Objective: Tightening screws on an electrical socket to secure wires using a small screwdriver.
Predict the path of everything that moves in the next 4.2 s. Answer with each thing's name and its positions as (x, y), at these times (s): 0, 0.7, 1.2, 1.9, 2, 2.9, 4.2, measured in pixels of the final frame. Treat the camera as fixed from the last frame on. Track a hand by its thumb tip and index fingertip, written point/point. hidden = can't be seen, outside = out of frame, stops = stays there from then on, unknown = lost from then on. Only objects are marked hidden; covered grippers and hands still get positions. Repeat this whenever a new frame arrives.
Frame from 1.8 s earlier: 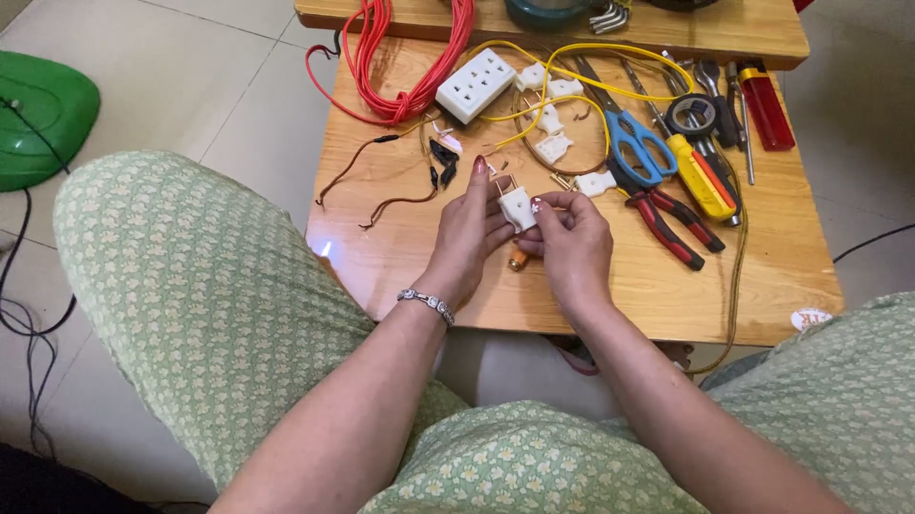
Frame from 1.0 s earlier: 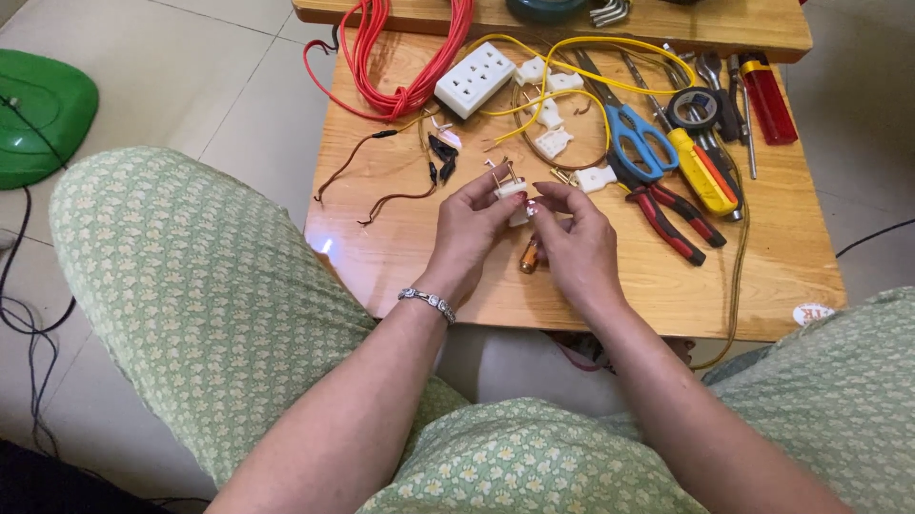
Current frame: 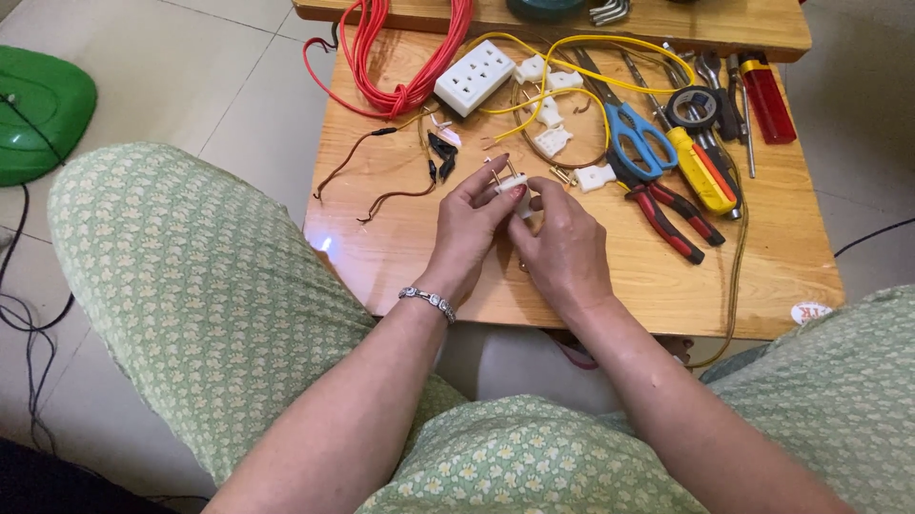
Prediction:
white two-pin plug: (516, 193) (516, 191) (515, 186) (523, 185) (523, 184) (520, 179) (464, 153)
left hand: (522, 193)/(503, 156) (522, 195)/(505, 158) (524, 194)/(502, 156) (528, 194)/(506, 154) (529, 192)/(508, 154) (519, 177)/(511, 143) (461, 156)/(459, 157)
right hand: (515, 216)/(532, 183) (519, 220)/(527, 174) (521, 221)/(530, 176) (524, 213)/(536, 172) (525, 215)/(535, 171) (528, 205)/(532, 193) (543, 217)/(547, 208)

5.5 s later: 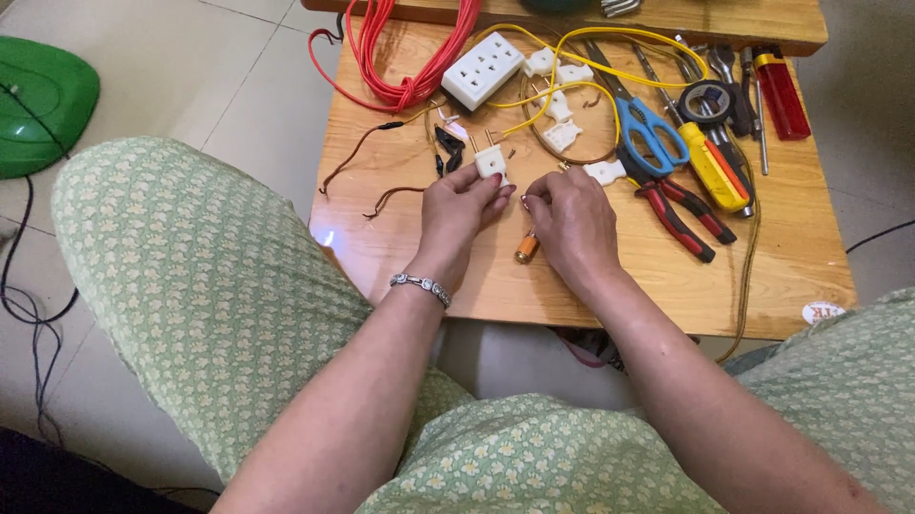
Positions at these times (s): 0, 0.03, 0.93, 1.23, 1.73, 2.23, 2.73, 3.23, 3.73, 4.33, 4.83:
white two-pin plug: (490, 163) (490, 163) (497, 163) (498, 167) (508, 182) (516, 187) (535, 190) stops
left hand: (495, 179)/(483, 170) (496, 179)/(484, 170) (504, 180)/(491, 169) (508, 181)/(494, 171) (516, 199)/(501, 187) (521, 204)/(508, 190) (542, 211)/(533, 192) stops
right hand: (530, 204)/(532, 200) (530, 204)/(532, 199) (536, 208)/(534, 205) (535, 207)/(535, 204) (541, 212)/(539, 206) (553, 205)/(555, 199) (546, 200)/(551, 198) (552, 199)/(554, 192) (550, 197)/(555, 190) (553, 201)/(556, 188) (543, 198)/(550, 188)

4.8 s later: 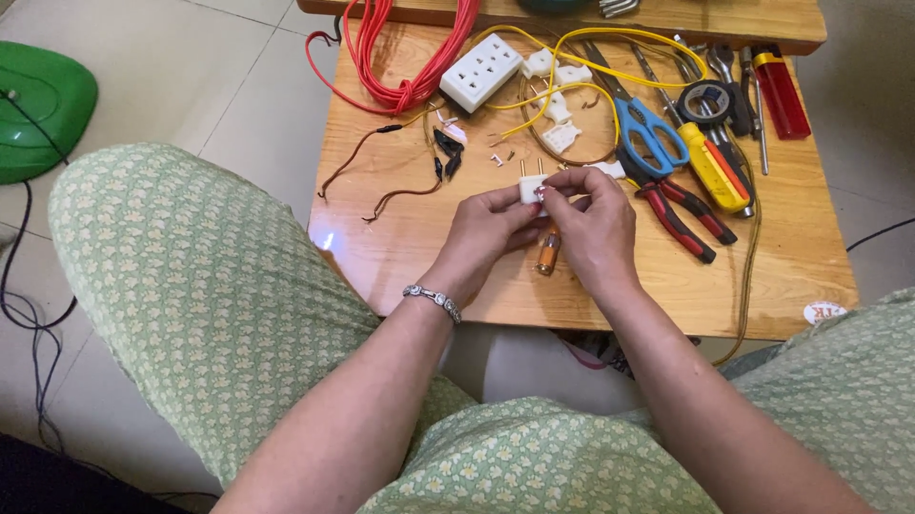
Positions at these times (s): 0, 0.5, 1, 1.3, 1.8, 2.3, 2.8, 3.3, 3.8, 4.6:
white two-pin plug: (532, 190) (532, 189) (532, 188) (537, 192) (553, 180) (546, 176) (525, 171) (493, 158) (488, 158) (517, 171)
small metal screw: (510, 156) (510, 156) (510, 156) (510, 156) (510, 156) (510, 156) (510, 156) (525, 182) (539, 207) (529, 176)
left hand: (538, 210)/(531, 192) (535, 208)/(528, 191) (536, 204)/(526, 190) (538, 209)/(530, 185) (545, 195)/(538, 156) (541, 211)/(543, 169) (522, 187)/(516, 165) (493, 167)/(481, 169) (490, 167)/(473, 171) (523, 185)/(515, 182)
right hand: (541, 198)/(547, 188) (545, 194)/(549, 183) (551, 193)/(552, 186) (553, 188)/(549, 189) (568, 173)/(563, 184) (557, 168)/(554, 181) (540, 182)/(527, 192) (531, 178)/(511, 159) (543, 210)/(543, 202) (542, 183)/(533, 175)

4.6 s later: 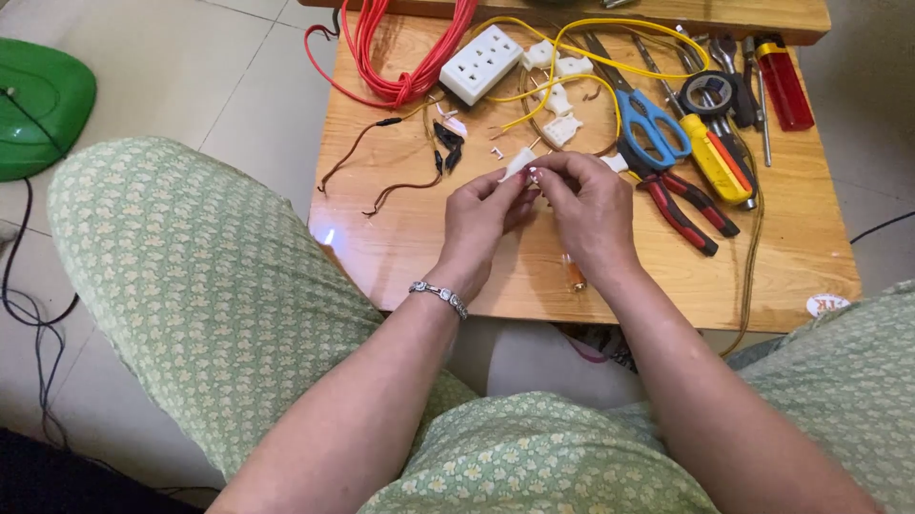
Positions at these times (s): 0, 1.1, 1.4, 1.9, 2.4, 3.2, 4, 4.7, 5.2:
white two-pin plug: (518, 164) (528, 169) (533, 172) (537, 173) (537, 180) (514, 162) (509, 172) stops
small orange screwdriver: (572, 268) (572, 268) (572, 268) (572, 268) (572, 268) (595, 235) (611, 211) (607, 210) (603, 208)
left hand: (524, 178)/(516, 175) (531, 183)/(527, 178) (532, 186)/(530, 180) (533, 187)/(531, 179) (544, 198)/(534, 181) (514, 178)/(504, 168) (513, 186)/(502, 174) stops
right hand: (543, 176)/(533, 168) (548, 179)/(546, 173) (544, 181)/(555, 173) (540, 172)/(564, 166) (541, 171)/(569, 171) (563, 227)/(578, 230) (561, 222)/(563, 203) stops

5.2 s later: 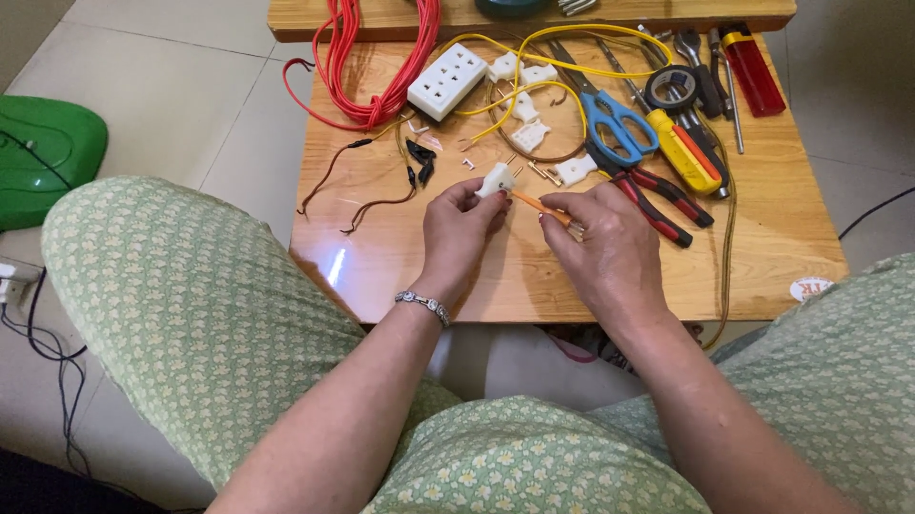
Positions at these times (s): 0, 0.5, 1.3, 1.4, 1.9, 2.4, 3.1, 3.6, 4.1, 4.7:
small orange screwdriver: (543, 208) (547, 210) (539, 218) (537, 219) (540, 219) (540, 225) stops
right hand: (545, 223)/(545, 204) (548, 225)/(549, 207) (543, 233)/(543, 214) (537, 237)/(543, 213) (544, 233)/(549, 221) (548, 247)/(559, 229) (546, 241)/(555, 233) (534, 249)/(550, 234) (548, 239)/(542, 250) (545, 244)/(538, 253)

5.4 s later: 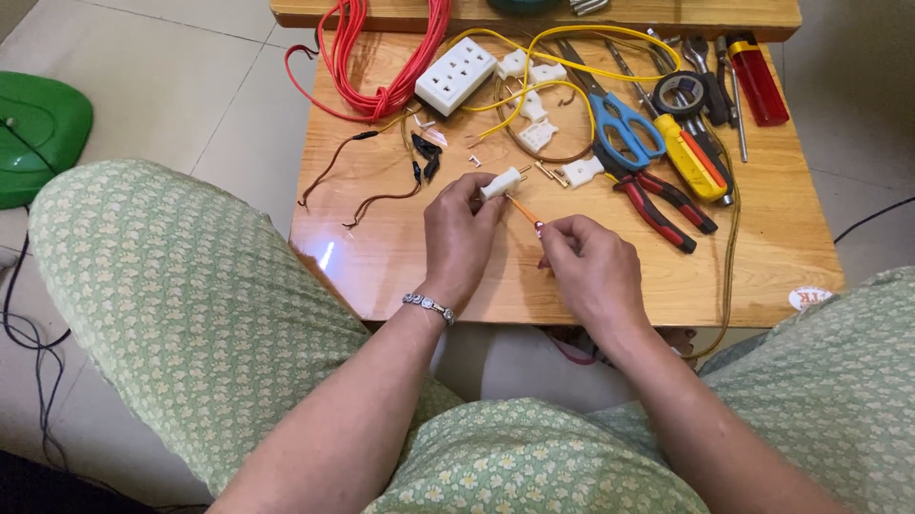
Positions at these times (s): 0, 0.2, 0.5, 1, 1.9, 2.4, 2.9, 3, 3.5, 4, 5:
white two-pin plug: (500, 184) (496, 183) (493, 179) (487, 171) (490, 175) (492, 176) (492, 176) (493, 176) (494, 179) (496, 181) (500, 184)
left hand: (501, 202)/(497, 183) (500, 202)/(493, 184) (498, 198)/(487, 181) (491, 189)/(479, 175) (495, 193)/(481, 178) (497, 195)/(480, 179) (497, 195)/(483, 178) (497, 195)/(485, 179) (499, 197)/(489, 180) stops
right hand: (546, 236)/(542, 243) (541, 232)/(537, 237) (532, 229)/(536, 216) (539, 218)/(540, 205) (535, 217)/(537, 205) (536, 216)/(539, 204) (538, 216)/(538, 212) (538, 218)/(535, 215) (537, 223)/(543, 219) (539, 224)/(538, 228) (542, 228)/(537, 228)

